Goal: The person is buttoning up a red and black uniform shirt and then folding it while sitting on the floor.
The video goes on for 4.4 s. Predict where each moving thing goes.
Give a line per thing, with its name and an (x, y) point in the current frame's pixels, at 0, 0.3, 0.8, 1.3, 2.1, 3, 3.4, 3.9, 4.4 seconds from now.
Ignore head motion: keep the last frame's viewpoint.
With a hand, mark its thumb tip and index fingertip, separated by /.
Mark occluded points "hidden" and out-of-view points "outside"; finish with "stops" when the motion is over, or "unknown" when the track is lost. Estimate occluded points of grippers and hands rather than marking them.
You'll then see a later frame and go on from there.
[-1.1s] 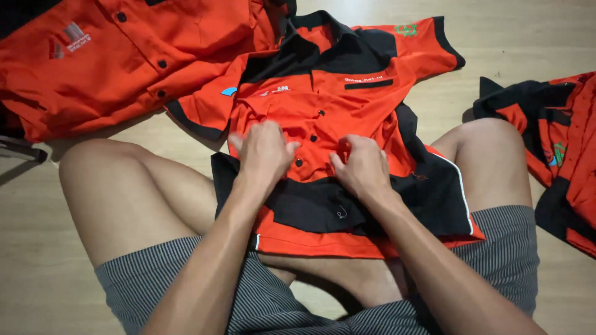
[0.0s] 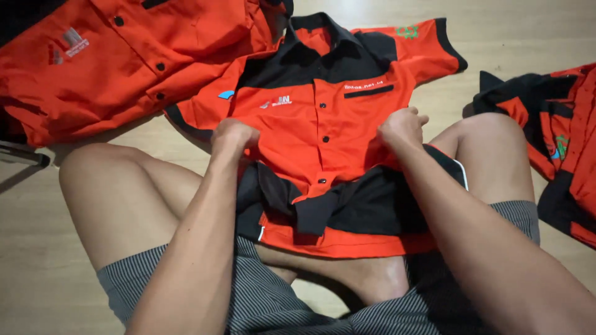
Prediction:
red and black uniform shirt: (324, 140) (324, 139) (326, 124) (328, 50) (323, 108) (321, 114) (318, 117) (315, 127) (315, 133)
left hand: (258, 149)/(246, 140) (267, 146)/(251, 145) (246, 43)/(220, 59) (224, 72)/(209, 97) (216, 51)/(189, 79) (188, 55)/(168, 86) (243, 113)/(219, 119) (250, 97)/(223, 110) (252, 109)/(214, 121)
right hand: (388, 126)/(410, 118) (377, 119)/(404, 116) (432, 29)/(422, 55) (462, 49)/(477, 70) (427, 84)/(445, 105) (409, 73)/(437, 94) (400, 108)/(435, 109) (400, 89)/(420, 104) (378, 113)/(431, 89)

